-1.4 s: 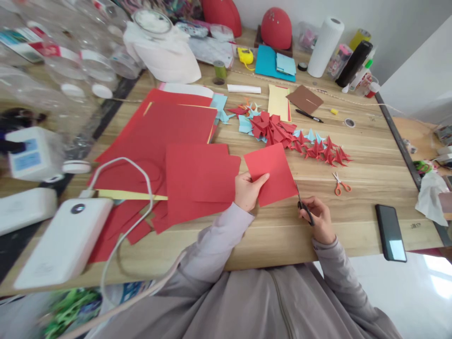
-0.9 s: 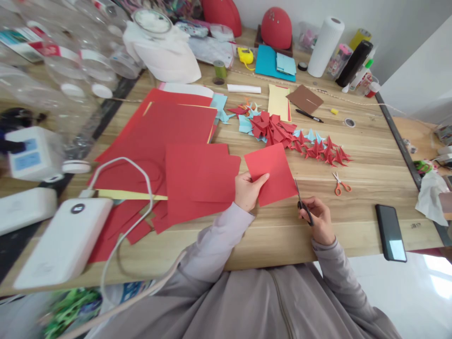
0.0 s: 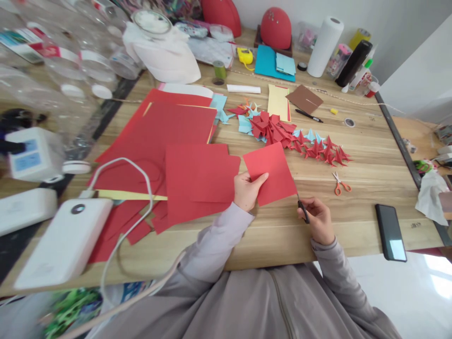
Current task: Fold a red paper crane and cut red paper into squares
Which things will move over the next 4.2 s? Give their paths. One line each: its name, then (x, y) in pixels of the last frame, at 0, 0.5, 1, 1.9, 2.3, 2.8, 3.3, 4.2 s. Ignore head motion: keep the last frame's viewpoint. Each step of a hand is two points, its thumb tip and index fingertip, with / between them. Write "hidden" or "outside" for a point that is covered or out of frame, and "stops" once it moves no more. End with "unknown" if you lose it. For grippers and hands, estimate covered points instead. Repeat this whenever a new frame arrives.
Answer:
small red paper square: (270, 173) (270, 173) (273, 176) (272, 175) (273, 176) (277, 180) (289, 170) (285, 184)
black-handled scissors: (302, 204) (302, 203) (302, 204) (301, 202) (329, 189) (334, 185) stops
left hand: (269, 174)/(266, 172) (269, 174)/(265, 172) (271, 177)/(268, 173) (270, 176)/(268, 173) (270, 176)/(268, 173) (274, 177)/(273, 175) (264, 175)/(261, 160) (271, 185)/(275, 182)
right hand: (296, 210)/(300, 204) (299, 209)/(302, 205) (297, 208)/(300, 203) (295, 206)/(299, 201) (327, 194)/(328, 188) (310, 187)/(308, 177) (299, 178)/(295, 176) (299, 186)/(298, 184)

